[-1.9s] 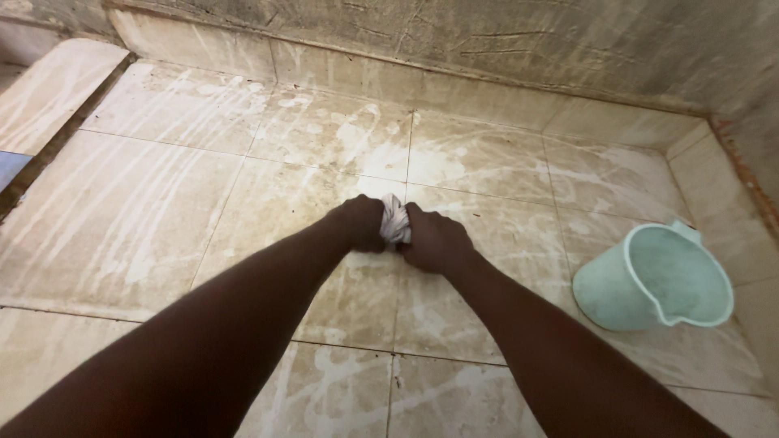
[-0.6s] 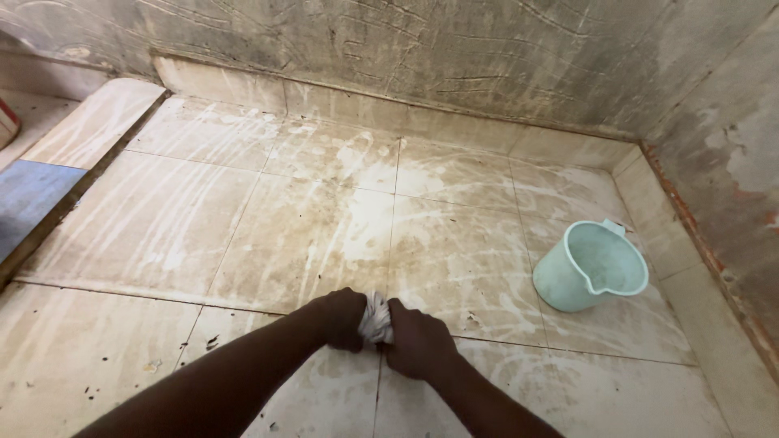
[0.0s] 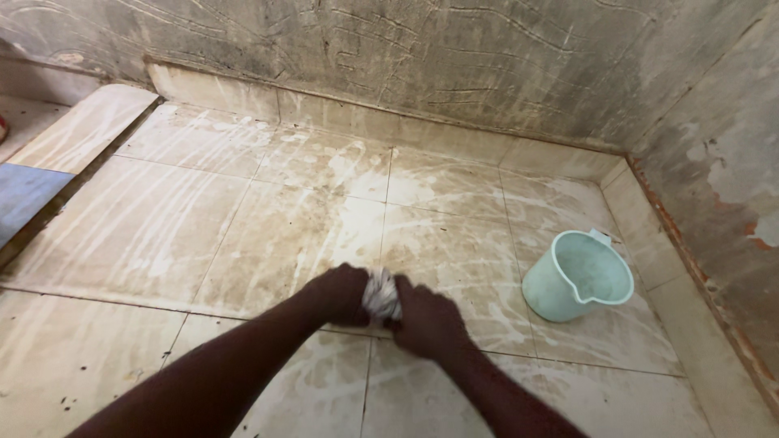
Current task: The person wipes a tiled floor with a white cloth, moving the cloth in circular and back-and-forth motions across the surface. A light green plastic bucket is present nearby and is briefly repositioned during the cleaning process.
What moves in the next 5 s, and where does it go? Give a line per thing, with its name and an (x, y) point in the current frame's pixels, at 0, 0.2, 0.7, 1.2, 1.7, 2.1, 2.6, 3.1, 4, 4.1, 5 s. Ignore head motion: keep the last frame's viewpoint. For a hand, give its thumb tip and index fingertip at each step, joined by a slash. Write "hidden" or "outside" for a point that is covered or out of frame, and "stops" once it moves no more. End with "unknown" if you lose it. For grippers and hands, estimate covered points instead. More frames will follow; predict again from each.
white cloth: (381, 296) (399, 260) (405, 209) (406, 207) (406, 223) (408, 248) (415, 295) (415, 329) (430, 240) (432, 230) (420, 233)
left hand: (367, 325)/(360, 298) (383, 284)/(373, 256) (394, 228)/(385, 211) (408, 225)/(386, 210) (409, 247)/(391, 236) (407, 271)/(391, 260) (415, 320)/(401, 306) (414, 354)/(396, 339) (420, 263)/(412, 231) (422, 255)/(414, 220) (421, 260)/(393, 237)
right hand: (387, 329)/(398, 281) (404, 285)/(413, 243) (413, 231)/(419, 196) (408, 226)/(415, 200) (409, 244)/(421, 225) (413, 271)/(426, 250) (424, 327)/(438, 298) (428, 363)/(440, 332) (441, 265)/(450, 230) (445, 255)/(453, 215) (423, 255)/(437, 230)

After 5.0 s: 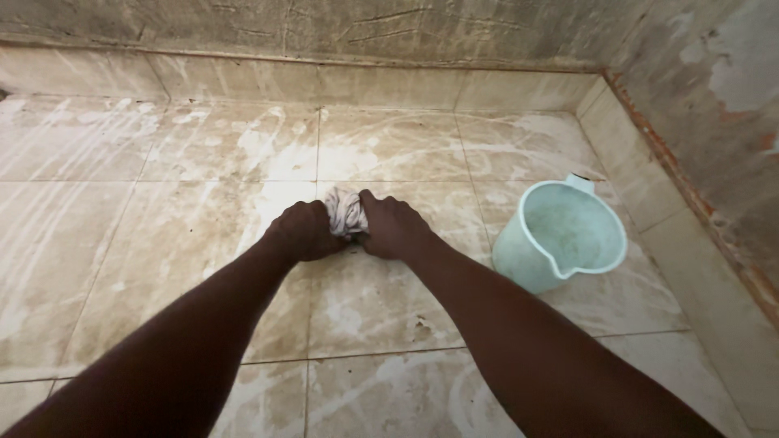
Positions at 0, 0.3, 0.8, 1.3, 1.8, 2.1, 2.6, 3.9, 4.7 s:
white cloth: (346, 213) (347, 240) (359, 301) (361, 345) (364, 350) (358, 293) (340, 227) (356, 243) (371, 361)
left hand: (353, 247)/(317, 222) (351, 276)/(325, 253) (349, 342)/(340, 319) (354, 396)/(333, 358) (353, 399)/(324, 377) (344, 324)/(338, 299) (323, 200)/(304, 217) (337, 226)/(331, 245) (349, 338)/(343, 360)
right hand: (351, 242)/(366, 205) (354, 273)/(371, 235) (368, 339)/(382, 294) (371, 389)/(390, 335) (372, 405)/(390, 327) (369, 346)/(370, 270) (341, 261)/(343, 197) (354, 274)/(369, 241) (377, 407)/(389, 355)

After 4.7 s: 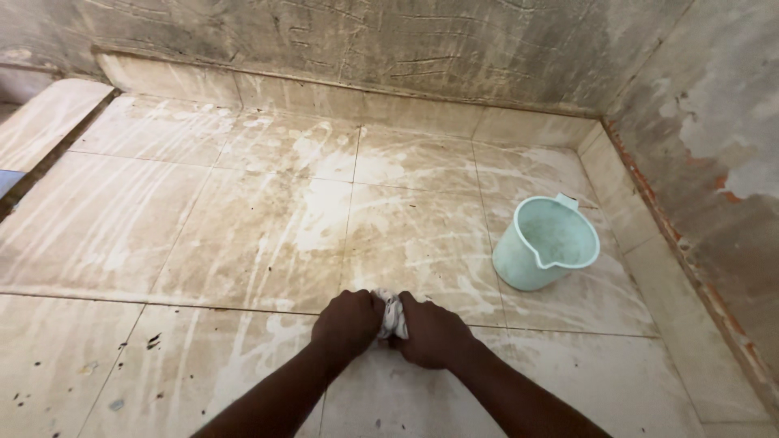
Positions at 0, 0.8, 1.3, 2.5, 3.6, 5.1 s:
white cloth: (391, 315) (388, 238) (388, 196) (381, 239) (385, 326) (390, 199)
left hand: (375, 296)/(368, 316) (373, 215)/(354, 233) (376, 175)/(357, 187) (364, 242)/(360, 236) (372, 303)/(356, 323) (375, 182)/(365, 202)
right hand: (394, 346)/(405, 312) (390, 273)/(401, 229) (380, 217)/(393, 190) (379, 263)/(393, 241) (383, 356)/(398, 323) (390, 216)/(401, 190)

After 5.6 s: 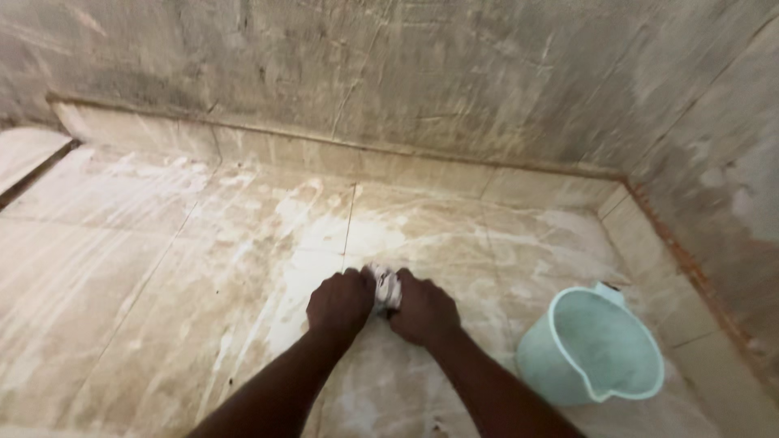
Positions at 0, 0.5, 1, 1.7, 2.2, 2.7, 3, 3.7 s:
white cloth: (386, 290) (386, 312) (382, 391) outside (386, 371) (382, 264) (395, 251) (406, 253)
left hand: (368, 269)/(356, 291) (368, 292)/(355, 316) (361, 371)/(345, 388) (367, 425)/outside (387, 414)/(345, 352) (372, 292)/(352, 252) (380, 279)/(367, 247) (391, 278)/(377, 253)
right hand: (381, 312)/(401, 284) (390, 343)/(404, 311) (390, 436)/(404, 390) outside (401, 414)/(411, 351) (393, 292)/(398, 246) (408, 278)/(409, 234) (408, 273)/(420, 244)

